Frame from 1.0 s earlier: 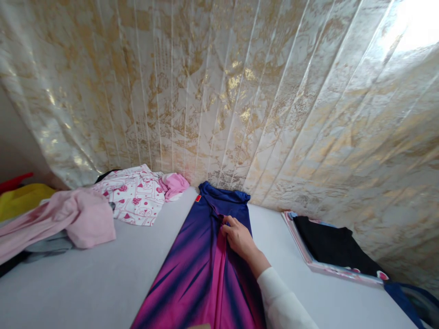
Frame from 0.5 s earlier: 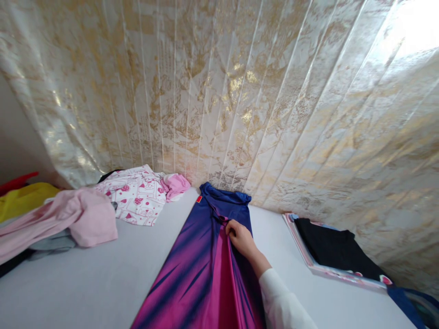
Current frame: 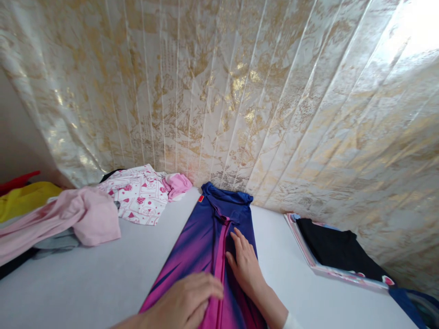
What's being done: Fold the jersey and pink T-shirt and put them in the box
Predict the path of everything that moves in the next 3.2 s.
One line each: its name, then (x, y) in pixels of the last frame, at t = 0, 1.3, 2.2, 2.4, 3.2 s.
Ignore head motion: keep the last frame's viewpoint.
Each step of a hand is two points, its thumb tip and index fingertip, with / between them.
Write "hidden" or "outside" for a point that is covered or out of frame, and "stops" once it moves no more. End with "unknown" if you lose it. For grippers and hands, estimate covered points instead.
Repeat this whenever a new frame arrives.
blue and magenta jersey: (209, 263) (215, 263) (210, 271) (210, 271) (214, 275)
right hand: (231, 251)/(229, 234) (243, 248)/(242, 233) (238, 231)/(245, 219) (237, 230)/(243, 218) (235, 241)/(242, 225)

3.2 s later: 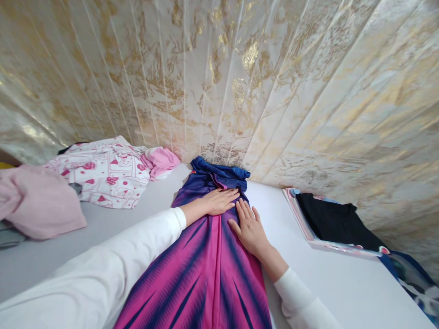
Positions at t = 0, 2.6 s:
right hand: (229, 221)/(237, 204) (205, 317)/(195, 305)

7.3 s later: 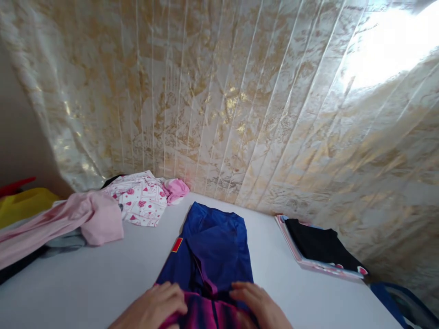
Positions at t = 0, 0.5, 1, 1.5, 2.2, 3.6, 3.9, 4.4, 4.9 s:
blue and magenta jersey: (211, 272) (218, 248) (213, 242) (211, 243) (212, 243) (212, 249) stops
left hand: (176, 325)/(186, 314) (216, 250)/(225, 233) (199, 202)/(197, 203) (202, 202)/(200, 203) (207, 204)/(207, 204) (204, 261)/(203, 267) (199, 280)/(206, 283) (190, 266)/(206, 263) (191, 275)/(202, 282)
right hand: (235, 317)/(225, 303) (238, 220)/(232, 214) (239, 212)/(239, 215) (240, 211)/(240, 213) (235, 212)/(234, 211) (212, 268)/(204, 252) (216, 264)/(209, 250) (210, 266)/(204, 256) (224, 280)/(212, 269)

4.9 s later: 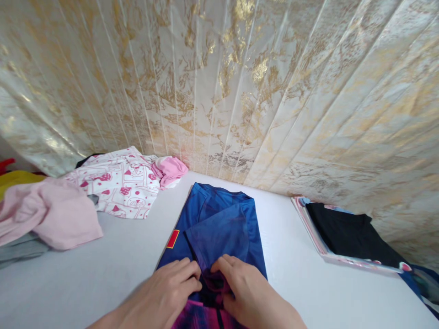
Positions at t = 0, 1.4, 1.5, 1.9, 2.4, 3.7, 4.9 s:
blue and magenta jersey: (215, 250) (218, 253) (218, 251) (218, 250) (217, 244) (216, 233) (215, 270)
left hand: (187, 289)/(203, 297) (214, 288)/(214, 301) (217, 277)/(223, 283) (226, 288)/(231, 296) (229, 285)/(239, 254) (209, 206)/(205, 187) outside
right hand: (231, 296)/(214, 279) (243, 265)/(235, 275) (247, 268)/(237, 271) (259, 274)/(243, 281) (233, 243)/(234, 222) (250, 193)/(248, 194) outside

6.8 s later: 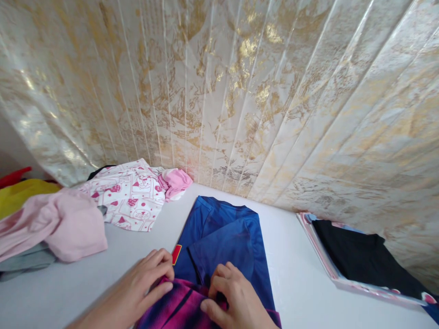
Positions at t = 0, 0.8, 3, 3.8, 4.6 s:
blue and magenta jersey: (216, 267) (215, 267) (219, 246) (222, 249) (224, 241)
left hand: (173, 282)/(168, 290) (165, 276)/(168, 276) (248, 276)/(256, 269) (249, 283)/(255, 245) (231, 246)/(235, 223)
right hand: (205, 309)/(209, 309) (209, 290)/(212, 298) (258, 218)/(259, 208) (257, 214)/(254, 210) (256, 211)/(254, 211)

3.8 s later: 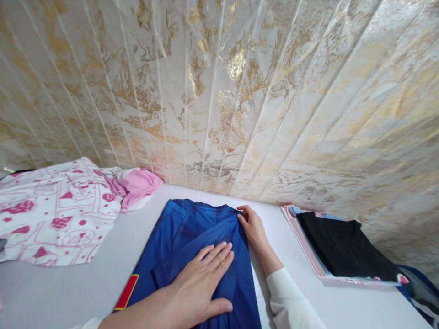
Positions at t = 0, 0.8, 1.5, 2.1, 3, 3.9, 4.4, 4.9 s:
blue and magenta jersey: (198, 267) (201, 255) (195, 263) (195, 263) (196, 270) (193, 300) (190, 318) outside
left hand: (231, 310)/(237, 256) (207, 264)/(214, 231) (168, 204)/(170, 205) (170, 203)/(176, 204) (173, 251)/(184, 243) (165, 281)/(171, 294) unknown
right hand: (240, 215)/(237, 210) (238, 212)/(236, 212) (238, 213)/(239, 217) (246, 209)/(243, 208) (241, 215)/(238, 210) (246, 320)/(224, 327) unknown

